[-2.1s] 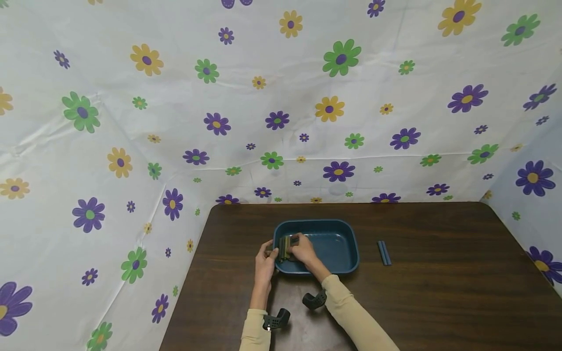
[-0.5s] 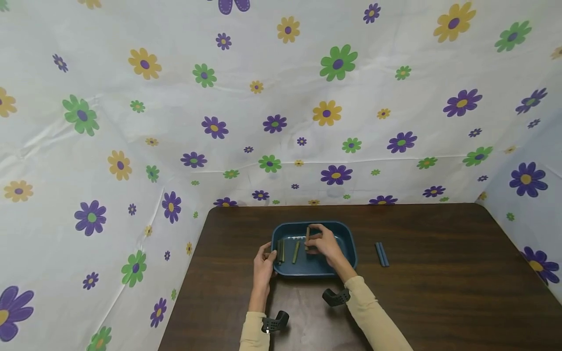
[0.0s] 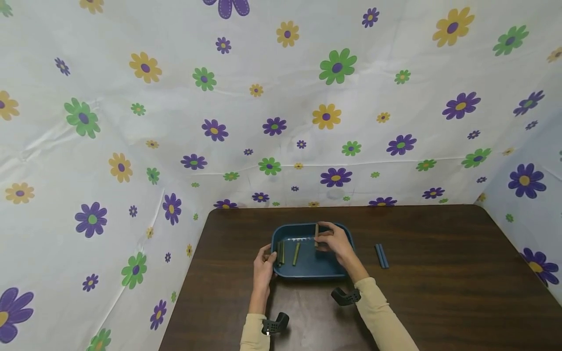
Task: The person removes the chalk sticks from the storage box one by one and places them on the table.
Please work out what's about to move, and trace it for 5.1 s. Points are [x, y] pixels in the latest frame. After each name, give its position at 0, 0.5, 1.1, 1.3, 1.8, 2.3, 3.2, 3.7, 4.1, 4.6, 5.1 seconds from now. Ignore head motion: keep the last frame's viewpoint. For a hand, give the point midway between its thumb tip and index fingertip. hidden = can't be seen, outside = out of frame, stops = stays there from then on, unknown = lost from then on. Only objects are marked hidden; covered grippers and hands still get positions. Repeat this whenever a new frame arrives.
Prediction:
brown chalk stick: [316, 235] [332, 234] [345, 235] [351, 236] [367, 241] [378, 246] [389, 254] stops
right hand: [317, 232] [333, 230] [347, 231] [354, 232] [370, 236] [381, 242] [393, 251] [393, 253] [398, 250] [395, 242] [385, 235]

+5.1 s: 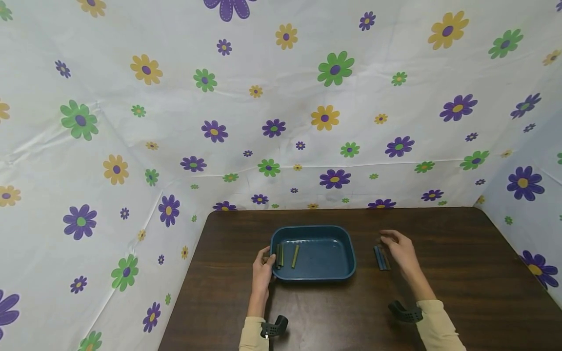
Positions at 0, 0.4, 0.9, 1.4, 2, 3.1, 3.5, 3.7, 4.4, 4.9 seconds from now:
right hand: [384, 235] [376, 232] [365, 231] [361, 231] [357, 232] [324, 240] [315, 243] [311, 245] [301, 249] [299, 249]

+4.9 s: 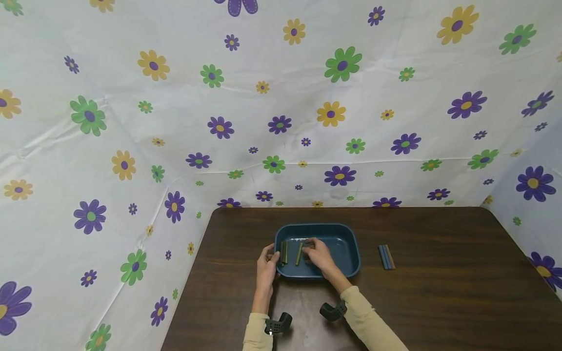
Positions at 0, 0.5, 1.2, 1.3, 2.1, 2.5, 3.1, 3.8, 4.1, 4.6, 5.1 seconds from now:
yellow chalk stick: [299, 253] [294, 254] [287, 255] [288, 254] [286, 255] [288, 255] [290, 251] [300, 239] [309, 236] [326, 232] [344, 232]
right hand: [304, 247] [295, 248] [288, 249] [289, 249] [285, 252] [288, 249] [289, 244] [299, 233] [310, 229] [328, 225] [346, 225]

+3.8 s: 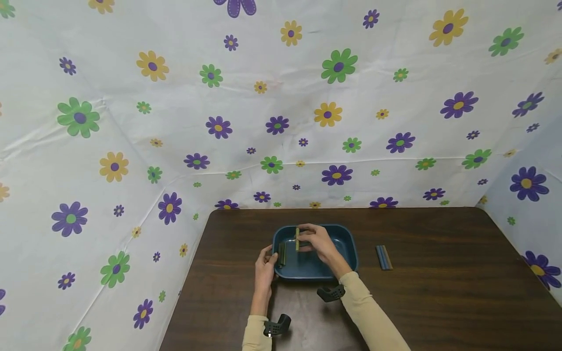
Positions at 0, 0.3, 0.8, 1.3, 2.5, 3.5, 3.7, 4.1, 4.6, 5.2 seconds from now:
yellow chalk stick: [298, 239] [307, 236] [324, 231] [341, 232] [375, 237] [394, 251] [394, 254] stops
right hand: [297, 233] [308, 229] [326, 224] [343, 225] [377, 229] [399, 247] [399, 249] [399, 250] [401, 242] [386, 226]

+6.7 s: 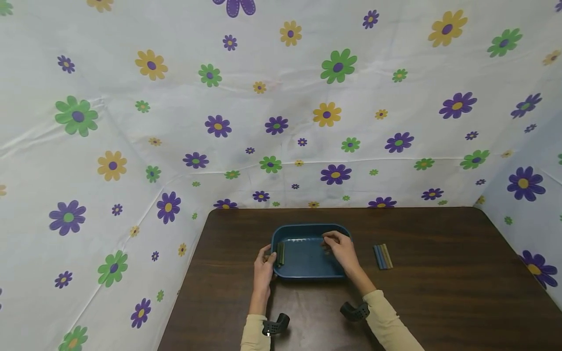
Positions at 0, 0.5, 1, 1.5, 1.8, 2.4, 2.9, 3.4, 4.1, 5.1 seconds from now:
dark green chalk stick: [279, 253] [279, 253] [279, 253] [279, 253] [279, 253] [279, 253] [279, 252] [280, 252] [290, 248] [311, 235]
right hand: [324, 238] [313, 244] [302, 247] [294, 249] [288, 248] [282, 249] [280, 250] [281, 251] [290, 246] [313, 230]

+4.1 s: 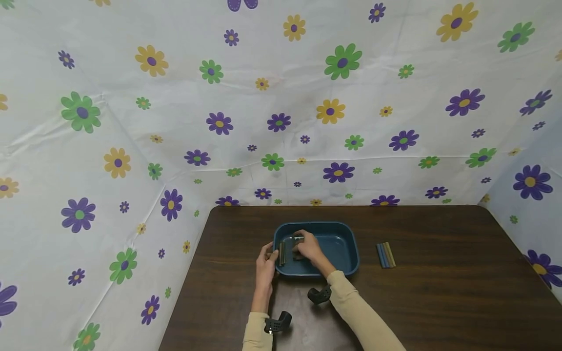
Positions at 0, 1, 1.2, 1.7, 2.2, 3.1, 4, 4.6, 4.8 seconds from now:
dark green chalk stick: [292, 246] [313, 233] [319, 230] [334, 228] [353, 230] [390, 245] [395, 253] stops
right hand: [292, 243] [316, 228] [322, 226] [337, 223] [356, 224] [394, 237] [401, 248] [403, 240] [397, 237]

